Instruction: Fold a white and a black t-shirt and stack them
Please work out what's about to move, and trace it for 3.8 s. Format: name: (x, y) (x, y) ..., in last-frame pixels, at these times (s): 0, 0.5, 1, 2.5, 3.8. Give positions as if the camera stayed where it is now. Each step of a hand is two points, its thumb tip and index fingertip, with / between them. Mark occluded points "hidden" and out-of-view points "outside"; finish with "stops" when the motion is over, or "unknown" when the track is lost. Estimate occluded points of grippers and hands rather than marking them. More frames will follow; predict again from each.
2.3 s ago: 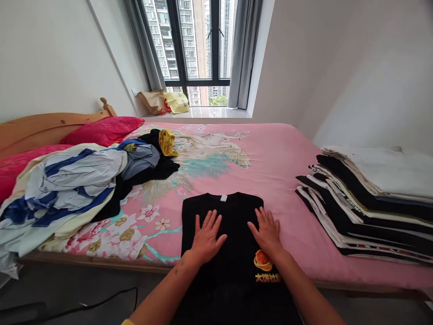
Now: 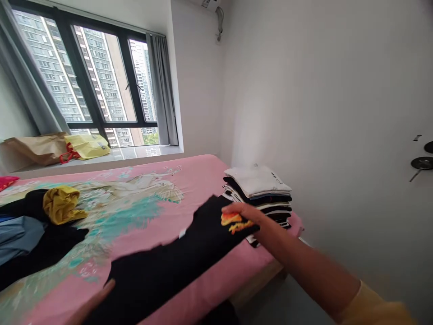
black t-shirt with orange logo: (179, 259) (256, 173) (254, 177) (259, 176) (253, 183)
right hand: (223, 210)/(224, 215) (279, 167)/(279, 166) (278, 170)/(277, 170) (280, 170)/(280, 174) (250, 181)/(259, 172)

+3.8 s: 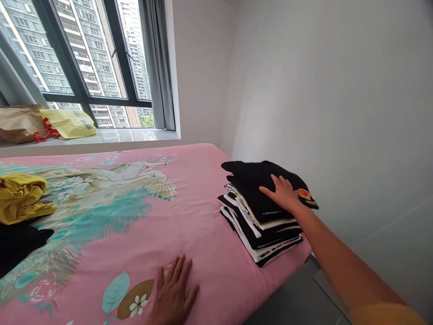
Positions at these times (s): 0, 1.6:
right hand: (262, 184)/(273, 173) (255, 192)/(268, 175)

